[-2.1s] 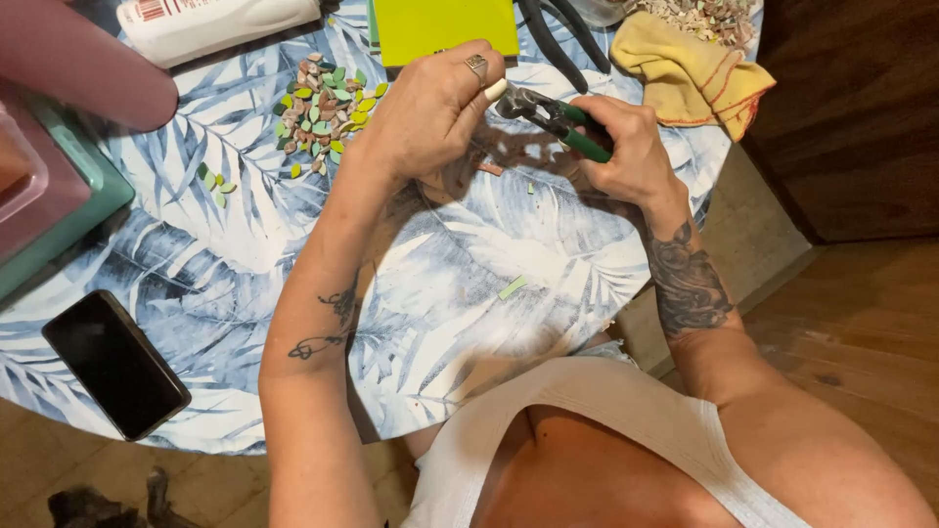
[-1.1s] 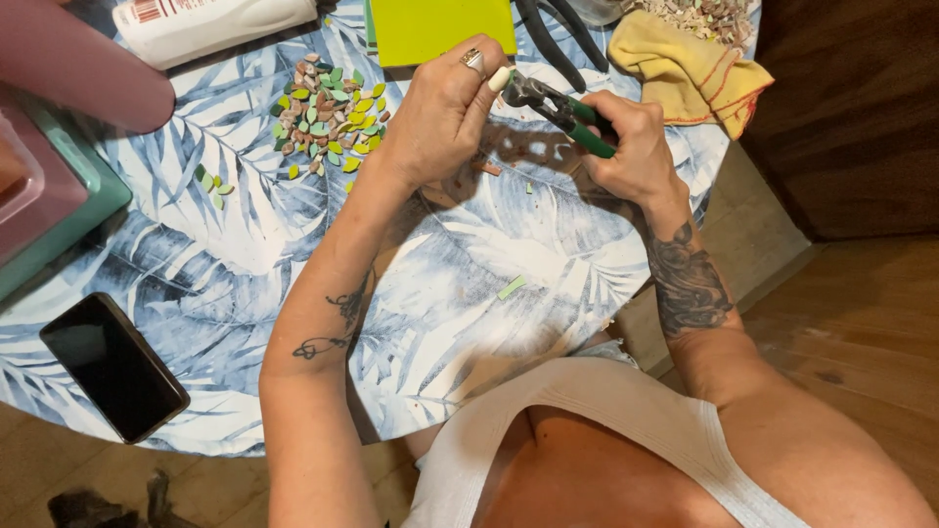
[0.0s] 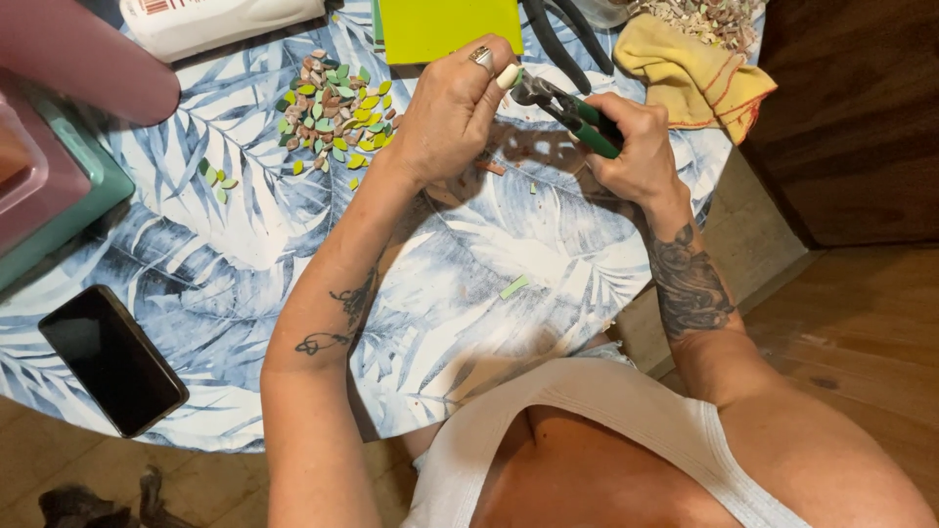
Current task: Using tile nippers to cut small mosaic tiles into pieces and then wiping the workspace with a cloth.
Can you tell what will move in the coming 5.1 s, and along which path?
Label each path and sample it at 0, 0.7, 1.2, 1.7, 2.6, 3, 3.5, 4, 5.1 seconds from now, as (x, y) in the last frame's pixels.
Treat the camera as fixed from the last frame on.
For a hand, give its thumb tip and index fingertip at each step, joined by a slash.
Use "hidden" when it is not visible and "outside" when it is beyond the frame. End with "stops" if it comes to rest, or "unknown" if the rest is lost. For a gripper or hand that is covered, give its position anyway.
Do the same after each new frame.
left hand: (508, 76)/(509, 80) (508, 76)/(504, 82) (506, 80)/(498, 81) (499, 92)/(496, 87) (492, 98)/(484, 94) (497, 96)/(489, 94) (491, 100)/(485, 95) stops

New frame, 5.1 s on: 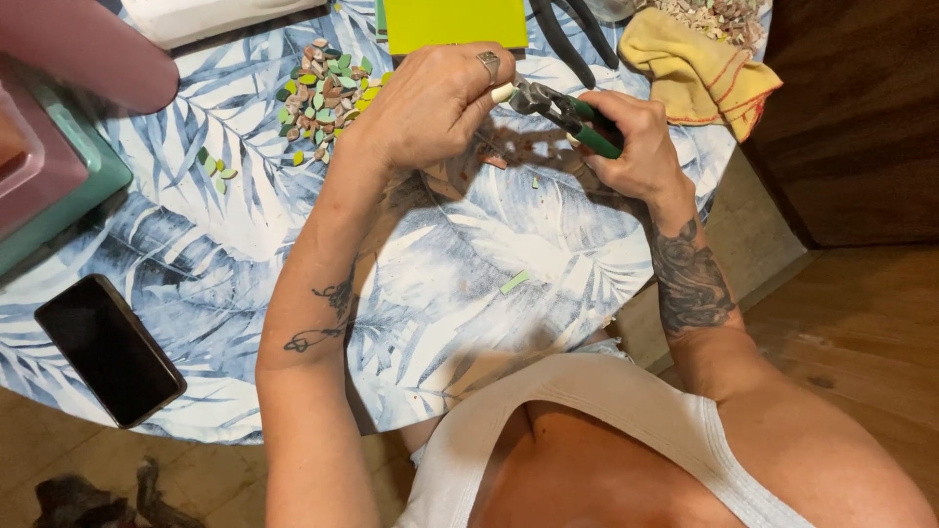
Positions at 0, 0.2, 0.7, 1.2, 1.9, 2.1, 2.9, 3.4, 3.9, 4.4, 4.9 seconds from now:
green-handled tile nippers: (565, 114) (565, 116) (568, 115) (570, 115) (569, 110) (569, 110) (569, 114) (567, 118) (565, 120) (613, 69) (650, 66)
left hand: (492, 99)/(491, 94) (493, 101)/(495, 94) (496, 100)/(496, 89) (495, 100)/(497, 89) (503, 91)/(498, 86) (505, 89)/(508, 78) (515, 84)/(506, 84) (502, 96)/(495, 91) (495, 103)/(495, 92) (522, 124)/(526, 115) (535, 89)/(526, 68)
right hand: (584, 143)/(571, 108) (585, 145)/(572, 109) (580, 140)/(572, 118) (581, 142)/(573, 117) (585, 146)/(574, 100) (585, 145)/(575, 98) (586, 146)/(574, 103) (585, 146)/(574, 116) (583, 149)/(570, 111) (599, 122)/(598, 79) (611, 120)/(605, 88)

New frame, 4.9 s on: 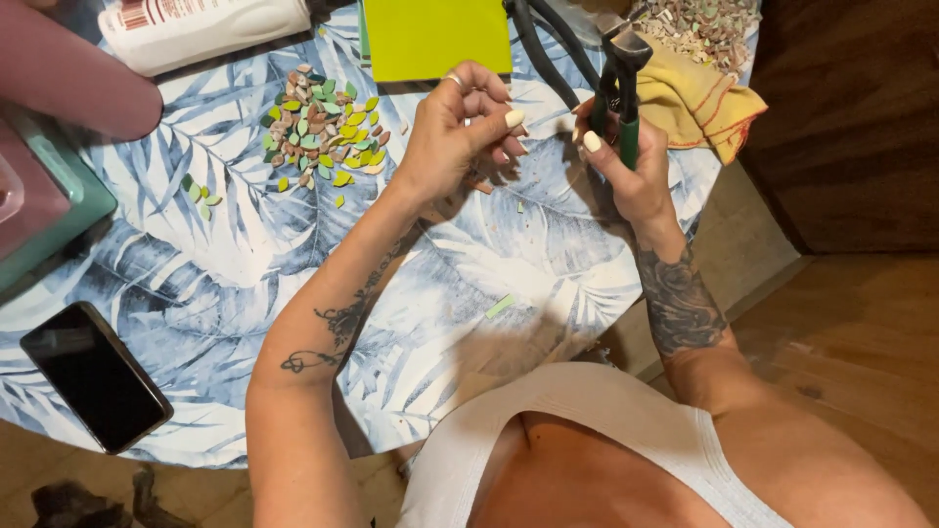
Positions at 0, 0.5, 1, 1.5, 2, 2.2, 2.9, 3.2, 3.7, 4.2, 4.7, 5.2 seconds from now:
green-handled tile nippers: (622, 94) (624, 81) (603, 90) (611, 93) (604, 95) (601, 96) (588, 102) (595, 98) (594, 103) (590, 106) (604, 117) (588, 149)
green tile strip with terracotta back: (478, 186) (478, 186) (478, 186) (478, 186) (478, 186) (478, 186) (478, 186) (478, 186) (489, 176) (499, 166) (510, 156) (529, 165)
left hand: (513, 118)/(503, 98) (457, 89)/(465, 78) (497, 109)/(499, 104) (504, 123)/(521, 113) (496, 127)/(512, 117) (498, 128)/(513, 119) (369, 140)/(386, 140) (422, 159)/(427, 149) (475, 184)/(472, 168) (478, 167)/(479, 168) (506, 155)/(511, 148) (515, 163)/(518, 163)
right hand: (587, 144)/(580, 114) (590, 131)/(583, 105) (579, 143)/(576, 114) (583, 141)/(579, 116) (578, 140)/(574, 114) (575, 142)/(573, 114) (565, 143)/(562, 117) (571, 138)/(565, 111) (569, 142)/(563, 111) (566, 144)/(562, 116) (592, 166)/(587, 127) (615, 175)/(605, 146)

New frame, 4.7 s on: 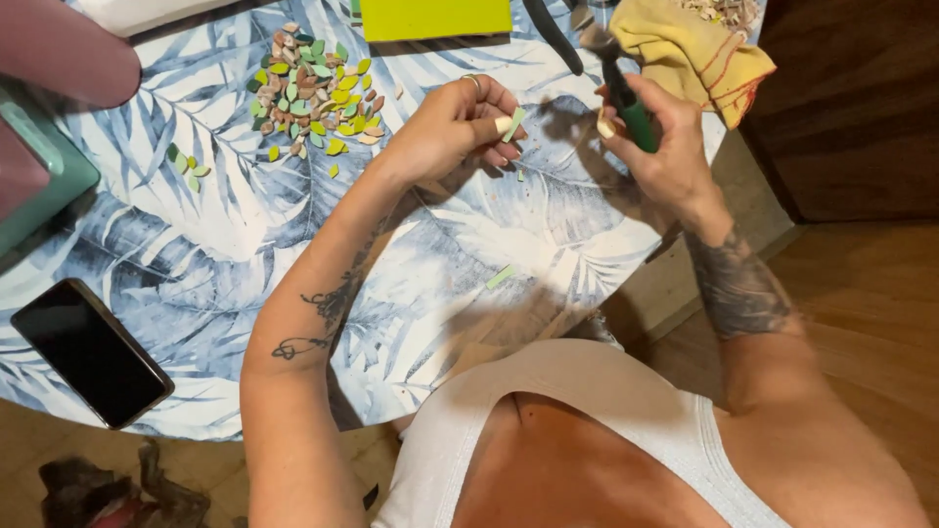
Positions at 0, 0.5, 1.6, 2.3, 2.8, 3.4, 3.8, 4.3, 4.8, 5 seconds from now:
green-handled tile nippers: (616, 79) (597, 115) (595, 132) (592, 126) (602, 111) (611, 119) (611, 126) (608, 127) (603, 129) (597, 132)
green tile strip with terracotta back: (512, 125) (532, 136) (526, 138) (527, 123) (529, 123) (532, 123) (534, 118) (537, 113) (539, 106) (542, 104)
left hand: (507, 124)/(513, 115) (517, 133)/(521, 134) (514, 131)/(507, 115) (519, 99)/(521, 71) (531, 123)/(547, 97) (524, 127)/(541, 89) (524, 129)/(542, 128) (538, 138)/(549, 124) (526, 105)/(533, 94) (532, 107)/(533, 97)
right hand: (601, 135)/(597, 91) (627, 144)/(617, 112) (643, 146)/(623, 121) (636, 149)/(626, 137) (632, 140)/(633, 131) (620, 170)/(623, 148) (616, 174)/(619, 151) (618, 180)/(616, 150) (621, 178)/(617, 142) (621, 174)/(613, 134)

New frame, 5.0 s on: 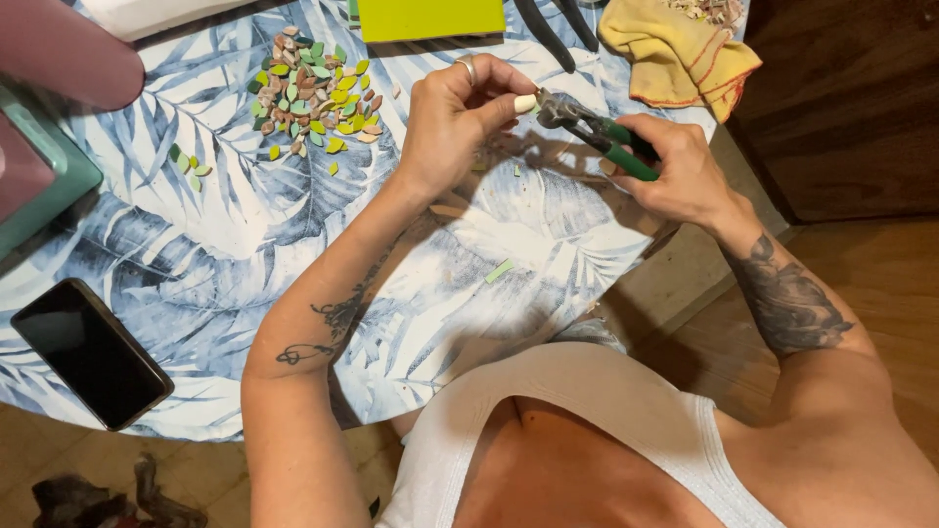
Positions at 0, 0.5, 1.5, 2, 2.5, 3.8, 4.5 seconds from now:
green-handled tile nippers: (593, 131) (590, 132) (589, 144) stops
left hand: (527, 105)/(528, 95) (522, 104)/(529, 98) (529, 114)/(524, 126) (527, 113)/(526, 126) (533, 114)/(535, 133) (536, 112)/(517, 155) (527, 123)/(516, 144)
right hand: (617, 172)/(609, 132) (618, 176)/(606, 124) (618, 174)/(605, 148) (617, 174)/(604, 145) (617, 180)/(612, 160) (617, 180)/(602, 153) (620, 184)/(603, 143)

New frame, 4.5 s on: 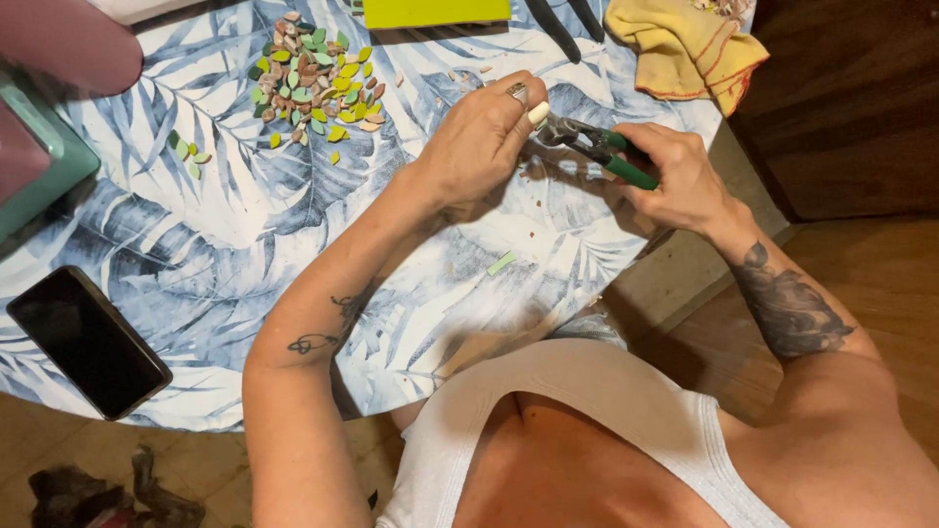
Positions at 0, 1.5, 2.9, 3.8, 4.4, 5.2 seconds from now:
left hand: (534, 115)/(522, 137) (528, 124)/(528, 124) (540, 113)/(543, 130) (537, 116)/(544, 130) (525, 133)/(521, 133) (538, 113)/(525, 130)
right hand: (626, 179)/(610, 137) (626, 181)/(609, 143) (630, 179)/(615, 146) (631, 175)/(618, 155) (628, 179)/(615, 146) (621, 183)/(608, 143)

